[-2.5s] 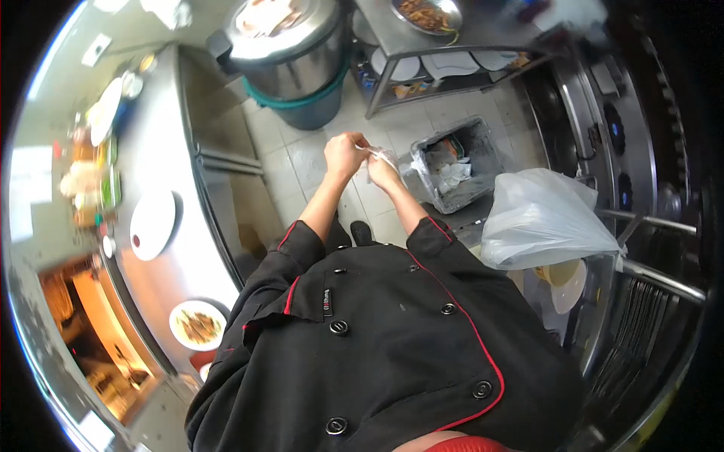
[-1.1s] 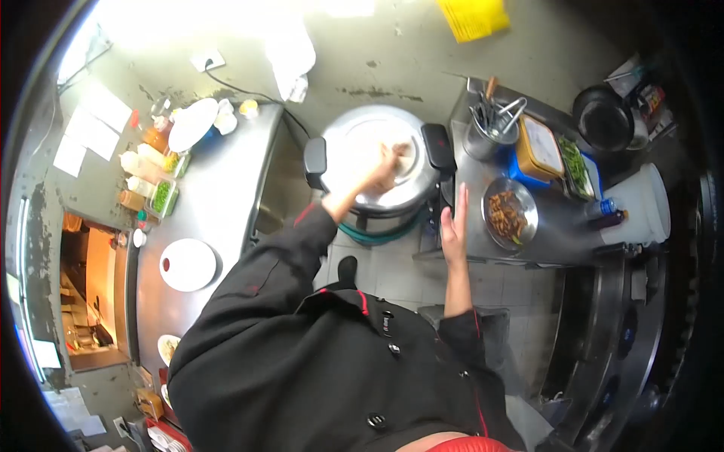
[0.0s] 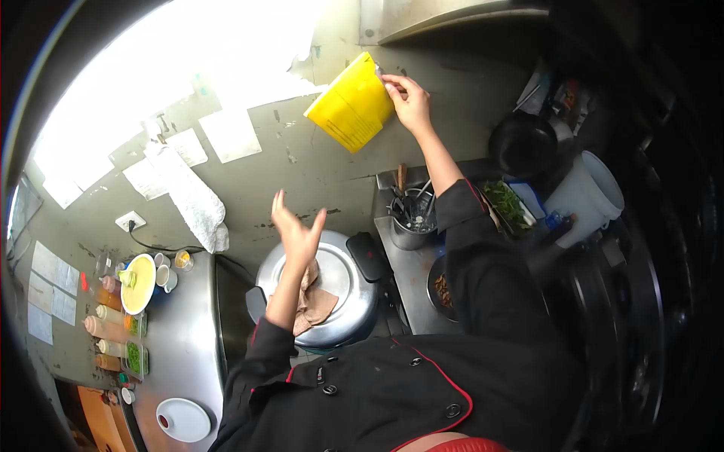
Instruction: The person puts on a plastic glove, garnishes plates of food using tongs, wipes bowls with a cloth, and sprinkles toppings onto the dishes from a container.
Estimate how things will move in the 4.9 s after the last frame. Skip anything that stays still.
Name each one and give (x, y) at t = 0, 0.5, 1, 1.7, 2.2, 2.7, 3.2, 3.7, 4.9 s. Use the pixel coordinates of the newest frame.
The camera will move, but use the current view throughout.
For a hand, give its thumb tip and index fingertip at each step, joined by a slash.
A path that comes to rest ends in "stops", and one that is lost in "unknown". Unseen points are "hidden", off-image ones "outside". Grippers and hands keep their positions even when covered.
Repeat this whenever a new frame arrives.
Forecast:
yellow glove packet: (352, 103) (348, 111) stops
clear plastic glove: hidden hidden hidden (451, 95) (374, 200) (244, 355) (264, 423) outside outside
left hand: (324, 214)/(282, 193) (313, 121)/(320, 110) (314, 116)/(322, 108) (304, 124)/(290, 123) (308, 227)/(307, 205) (241, 377)/(241, 378) (250, 427)/(254, 425) outside outside
right hand: (388, 87)/(384, 78) (388, 98)/(379, 84) (392, 98)/(391, 94) (483, 78)/(470, 67) (364, 181)/(337, 179) (289, 359)/(295, 361) (258, 429)/(244, 422) outside outside

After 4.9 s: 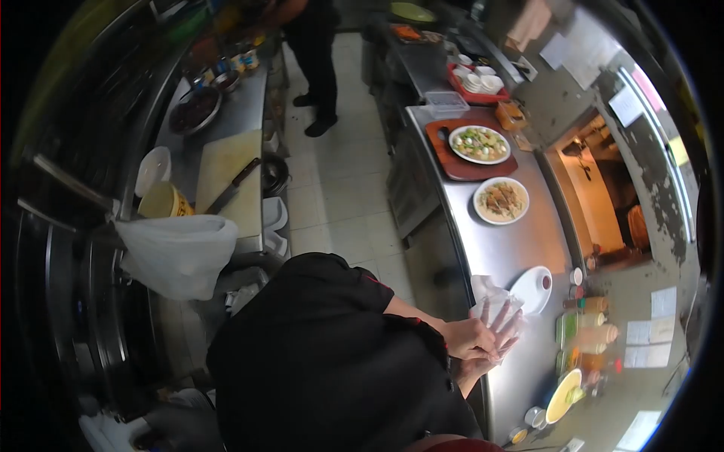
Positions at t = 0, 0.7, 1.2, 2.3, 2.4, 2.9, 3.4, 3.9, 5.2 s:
clear plastic glove: (496, 311) (483, 301) (512, 327) (507, 332) (510, 332) (514, 300) hidden hidden hidden
left hand: (486, 360)/(494, 358) (477, 337)/(488, 340) (481, 363)/(486, 368) (484, 369)/(484, 369) (479, 366)/(476, 362) (485, 323)/(471, 319) (487, 341)/(473, 339) (465, 364)/(466, 369) (401, 297)/(402, 297)
right hand: (520, 338)/(518, 310) (500, 302)/(490, 286) (542, 336)/(535, 303) (507, 308)/(527, 312) (513, 309)/(518, 312) (521, 272)/(540, 284) outside outside outside

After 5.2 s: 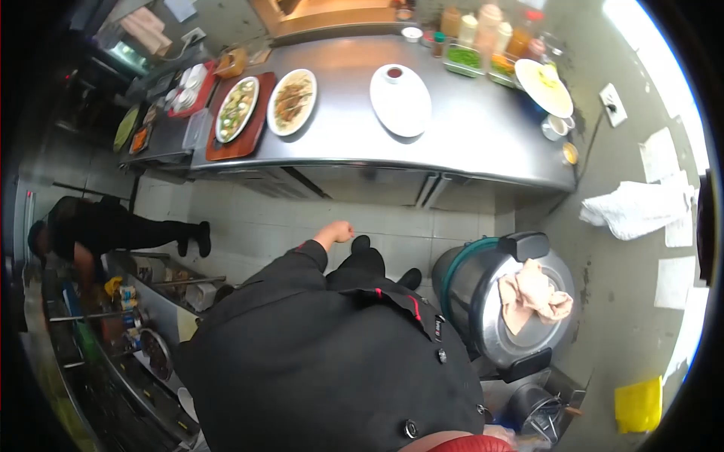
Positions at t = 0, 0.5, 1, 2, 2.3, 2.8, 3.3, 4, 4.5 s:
metal tongs: hidden (485, 199) (230, 92) (233, 96) (233, 100) (228, 72) (224, 77) (218, 90) (224, 91)
white quail egg: hidden hidden hidden (224, 105) (223, 105) (218, 78) (215, 86) (211, 97) (216, 98)
left hand: (351, 235)/(352, 233) (292, 231)/(294, 231) (251, 263)/(253, 262) (251, 269)/(250, 264) (243, 254)/(242, 249) (255, 265)/(254, 260) (256, 266)/(255, 260) (254, 268)/(253, 262) (247, 257)/(247, 253)
right hand: (522, 380)/(530, 381) (462, 228)/(468, 211) (244, 91)/(245, 84) (241, 84)/(247, 85) (242, 92)/(245, 92) (235, 65)/(239, 66) (230, 66)/(237, 65) (225, 79)/(229, 79) (232, 80)/(236, 82)

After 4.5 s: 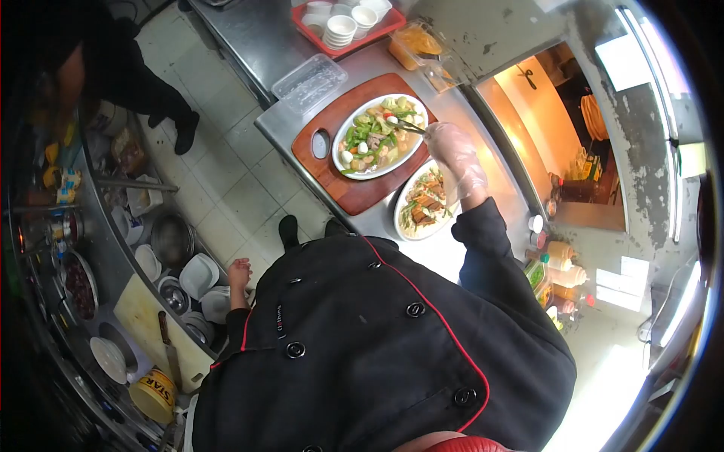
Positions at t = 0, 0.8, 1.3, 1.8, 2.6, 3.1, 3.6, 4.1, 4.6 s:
metal tongs: (409, 127) (386, 153) (397, 138) (387, 165) (388, 146) (403, 154) (417, 141) (425, 115) (426, 147)
right hand: (435, 137)/(434, 140) (419, 163)/(419, 162) (426, 152)/(424, 150) (422, 170)/(422, 171) (417, 158)/(418, 158) (432, 165)/(429, 164) (446, 153)/(446, 151) (450, 123)/(452, 124) (455, 154)/(454, 155)

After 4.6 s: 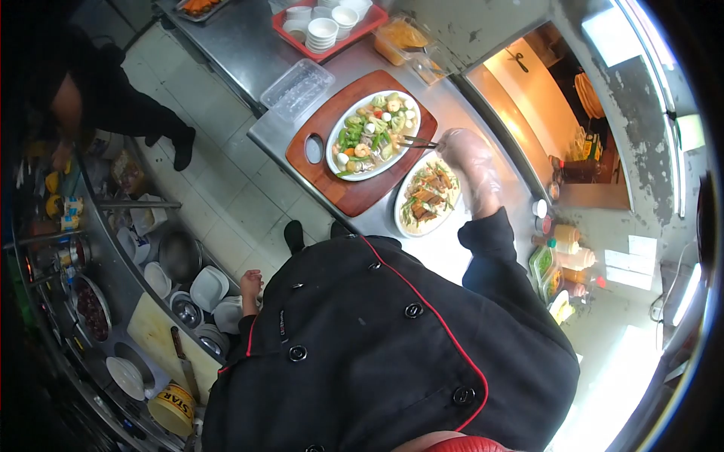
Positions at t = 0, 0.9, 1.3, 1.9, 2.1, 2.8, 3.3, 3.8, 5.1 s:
metal tongs: (419, 142) (385, 138) (412, 144) (409, 138) (406, 135) (410, 120) (401, 114) (399, 114) hidden
right hand: (449, 147)/(448, 147) (413, 145)/(415, 146) (439, 150)/(438, 151) (436, 147)/(435, 149) (431, 143)/(431, 145) (443, 132)/(442, 133) (432, 123)/(431, 126) (426, 123)/(426, 124) (374, 135)/(374, 138)

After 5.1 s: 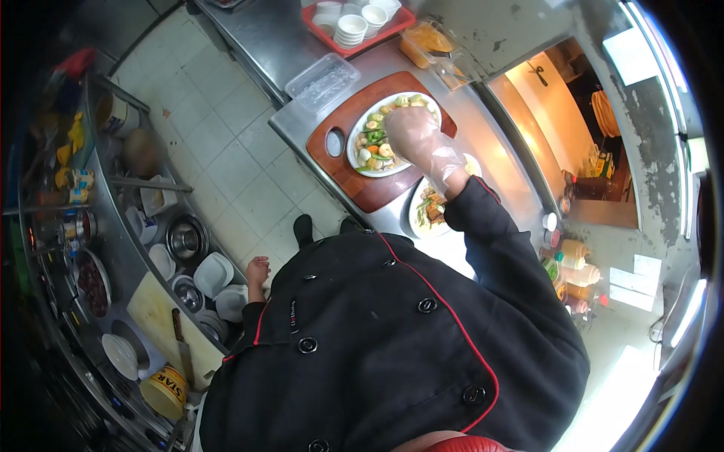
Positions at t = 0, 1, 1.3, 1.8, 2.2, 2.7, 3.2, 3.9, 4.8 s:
metal tongs: hidden (418, 112) (429, 118) (417, 110) (393, 125) (395, 148) (413, 143) (417, 150) (419, 129)
right hand: (399, 132)/(399, 135) (448, 113)/(446, 114) (459, 119)/(458, 121) (444, 114)/(441, 117) (410, 124)/(410, 127) (430, 152)/(428, 157) (443, 157)/(440, 156) (447, 159)/(445, 164) (444, 144)/(445, 142)

